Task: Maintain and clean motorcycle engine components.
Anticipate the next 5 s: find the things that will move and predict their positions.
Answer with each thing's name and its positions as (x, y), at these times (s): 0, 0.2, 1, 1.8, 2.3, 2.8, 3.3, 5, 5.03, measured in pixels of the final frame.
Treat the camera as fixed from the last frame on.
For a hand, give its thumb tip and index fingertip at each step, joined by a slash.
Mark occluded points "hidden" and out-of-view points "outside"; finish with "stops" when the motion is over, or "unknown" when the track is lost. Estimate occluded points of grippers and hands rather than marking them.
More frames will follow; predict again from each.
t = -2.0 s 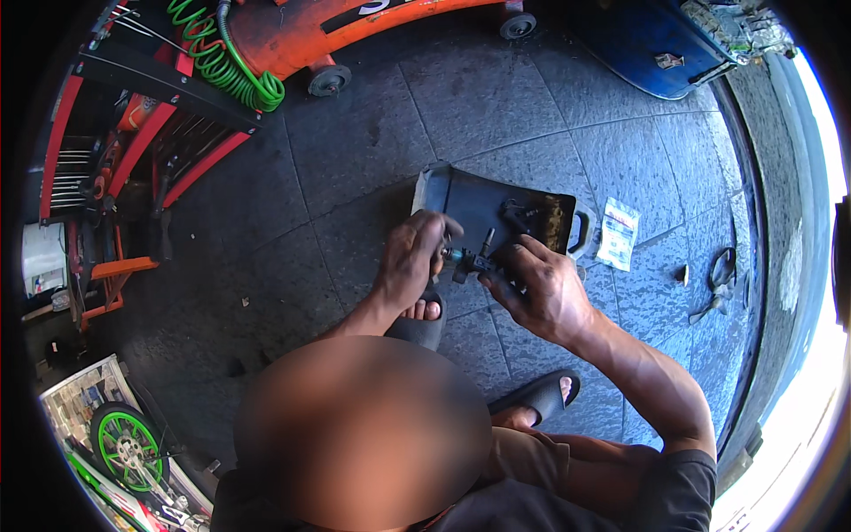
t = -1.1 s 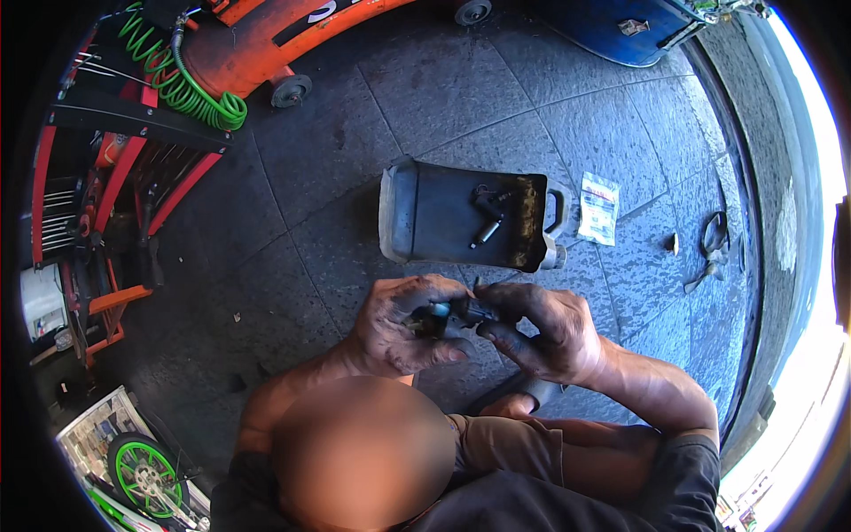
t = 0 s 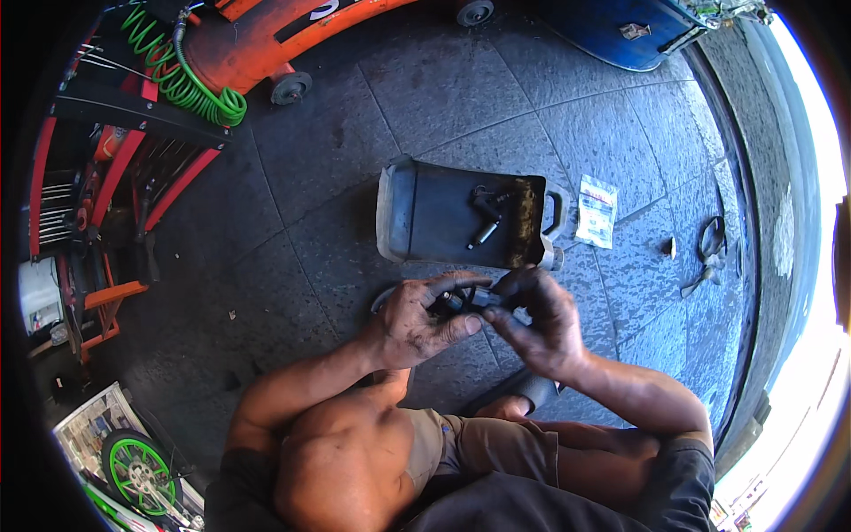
black and teal engine valve assembly: (463, 301) (445, 300) (414, 296) (426, 283) (440, 290) (448, 293) (447, 300) (457, 304) (456, 304)
small metal clip: (469, 246) (469, 246) hidden (465, 260) (473, 283) (469, 300) (452, 301) stops
left hand: (482, 325)/(485, 295) (461, 314)/(467, 285) (432, 301)/(420, 282) (428, 295)/(418, 272) (439, 300)/(433, 277) (444, 304)/(438, 280) (441, 314)/(439, 279) (447, 318)/(442, 287) (447, 318)/(442, 288)
right hand: (487, 317)/(502, 300) (475, 320)/(474, 296) (478, 253)/(470, 242) (476, 270)/(470, 258) (481, 294)/(476, 278) (473, 317)/(475, 297) (461, 313)/(460, 294) (471, 313)/(463, 293) (471, 313)/(462, 293)

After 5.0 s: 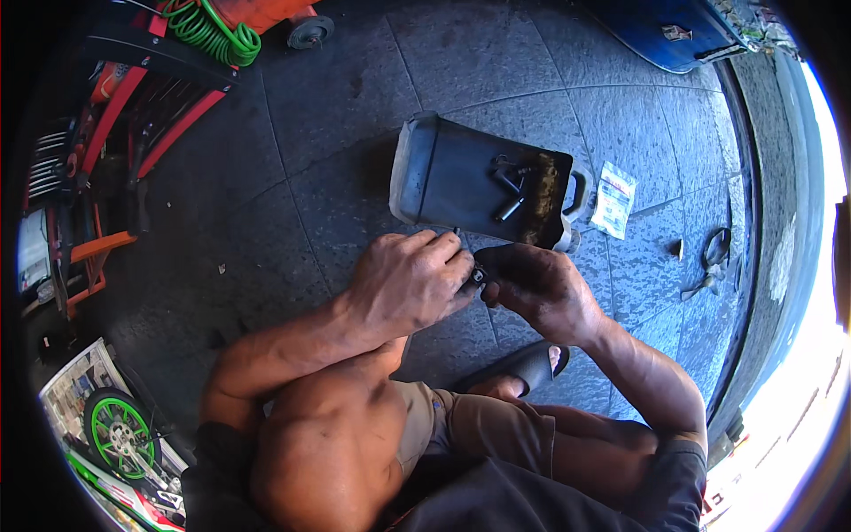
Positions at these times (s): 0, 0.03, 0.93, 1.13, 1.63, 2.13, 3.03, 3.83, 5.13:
left hand: (460, 289)/(460, 256) (460, 289)/(460, 256) (466, 285)/(472, 239) (463, 283)/(470, 241) (464, 272)/(460, 231) (467, 270)/(465, 236) (477, 295)/(469, 267) (483, 303)/(470, 273) (476, 298)/(467, 261)
right hand: (490, 287)/(481, 265) (490, 287)/(481, 265) (485, 281)/(486, 266) (487, 280)/(490, 269) (493, 273)/(494, 255) (497, 276)/(501, 259) (509, 284)/(504, 270) (505, 294)/(490, 280) (507, 295)/(495, 278)

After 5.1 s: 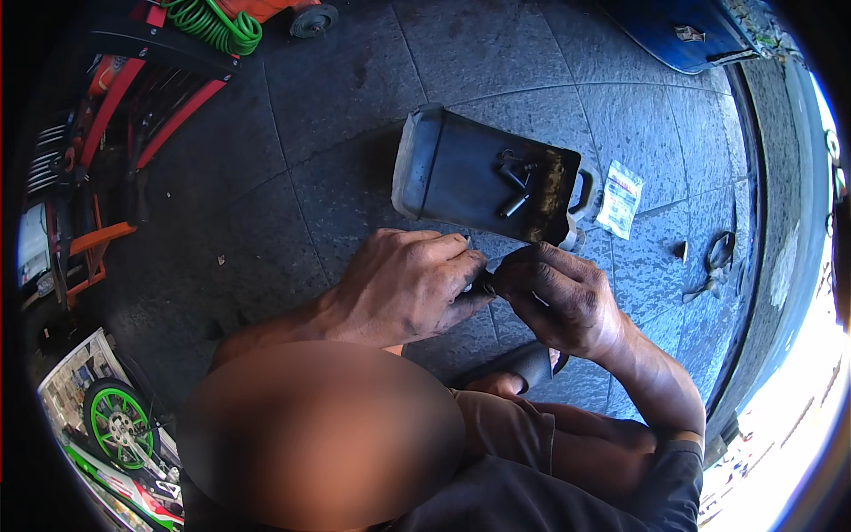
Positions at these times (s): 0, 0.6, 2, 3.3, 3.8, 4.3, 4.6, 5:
small metal clip: (489, 286) (512, 271) (526, 266) (515, 267) (514, 269) (510, 274) stops
left hand: (481, 299)/(472, 261) (482, 284)/(478, 243) (477, 278)/(473, 244) (480, 282)/(475, 244) stops
right hand: (512, 297)/(501, 281) (516, 292)/(521, 271) (553, 258)/(521, 253) (529, 275)/(516, 261) (528, 274)/(514, 263) (516, 287)/(511, 269) (517, 289)/(513, 272) (511, 291)/(516, 269)

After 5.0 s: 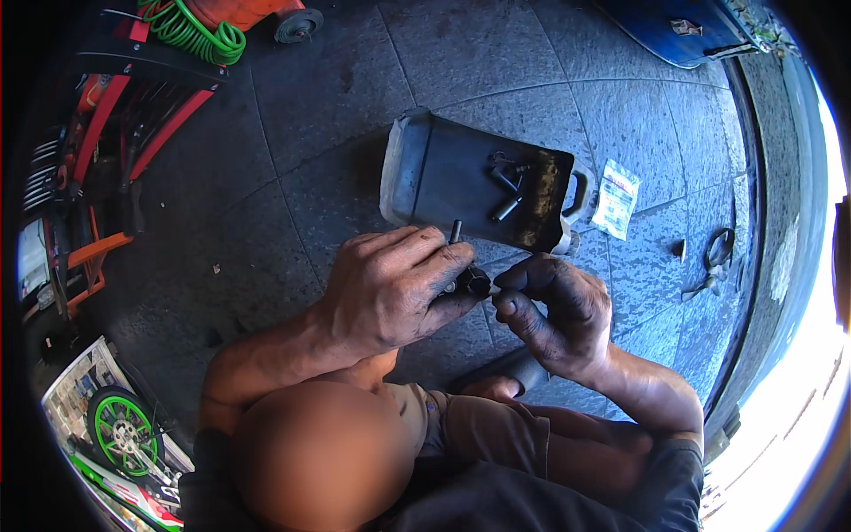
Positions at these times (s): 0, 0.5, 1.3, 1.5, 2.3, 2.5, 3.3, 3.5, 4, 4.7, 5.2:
small metal clip: (495, 289) (479, 280) (483, 287) (482, 287) (485, 294) (483, 294) (484, 293) (485, 292) (485, 291) (507, 287) (501, 293)
right hand: (498, 305)/(504, 282) (488, 300)/(494, 281) (504, 289)/(492, 280) (504, 302)/(492, 277) (501, 310)/(495, 287) (500, 313)/(494, 287) (496, 312)/(498, 289) (499, 310)/(494, 288) (499, 307)/(498, 282) (513, 306)/(522, 288) (511, 305)/(520, 290)

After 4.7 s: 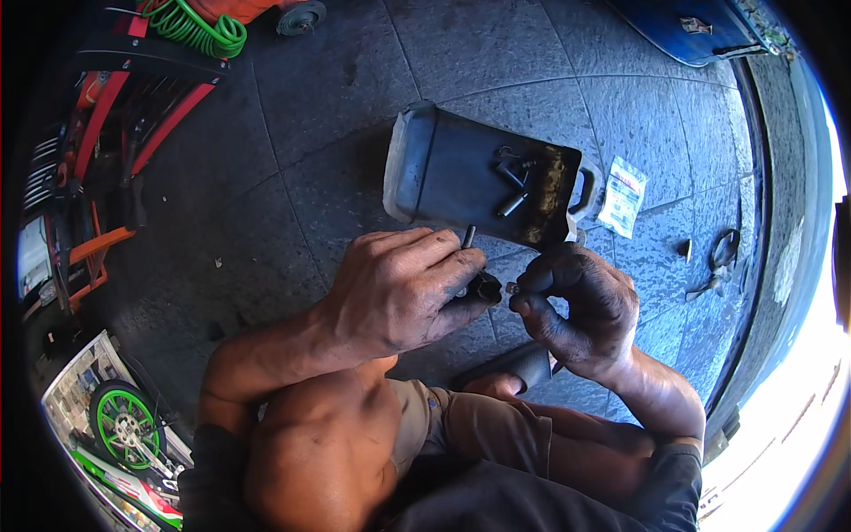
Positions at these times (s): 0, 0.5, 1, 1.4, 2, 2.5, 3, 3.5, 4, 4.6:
small metal clip: (512, 287) (506, 293) (504, 292) (508, 291) (516, 290) (517, 281) (526, 271) (521, 274) (504, 286) hidden
right hand: (517, 306)/(527, 289) (515, 306)/(525, 291) (517, 305)/(526, 291) (517, 310)/(518, 286) (527, 305)/(516, 281) (533, 291)/(512, 270) (550, 266)/(521, 259) (541, 273)/(520, 260) (512, 298)/(515, 278) (503, 299)/(499, 278)

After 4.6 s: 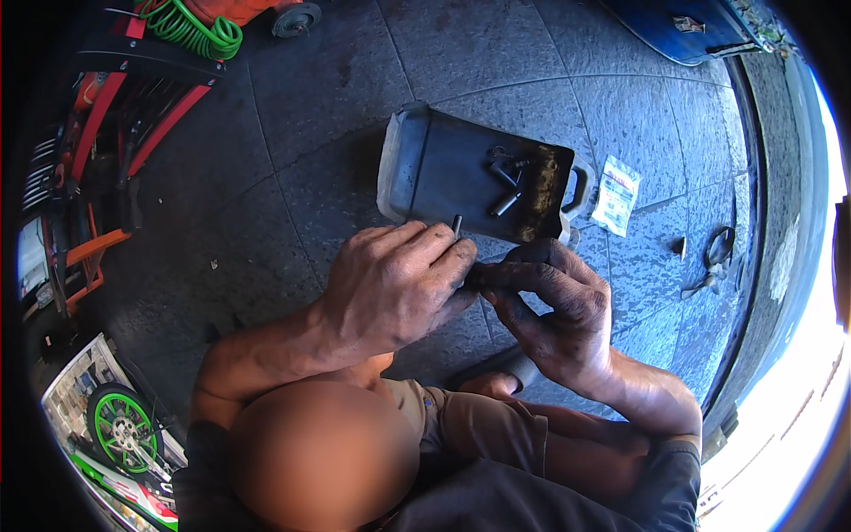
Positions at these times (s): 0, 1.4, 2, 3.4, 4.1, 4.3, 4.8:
black and teal engine valve assembly: (469, 277) (475, 272) (480, 292) (479, 274) (474, 268) (465, 277) (457, 284)
left hand: (466, 295)/(468, 245) (479, 294)/(470, 259) (492, 316)/(488, 309) (464, 269)/(459, 258) (459, 255)/(458, 255) (458, 246)/(462, 258) (461, 247)/(463, 265)
right hand: (496, 296)/(492, 275) (493, 306)/(484, 250) (495, 328)/(477, 284) (494, 307)/(501, 281) (510, 290)/(499, 263) (502, 292)/(513, 269) (499, 301)/(507, 281)

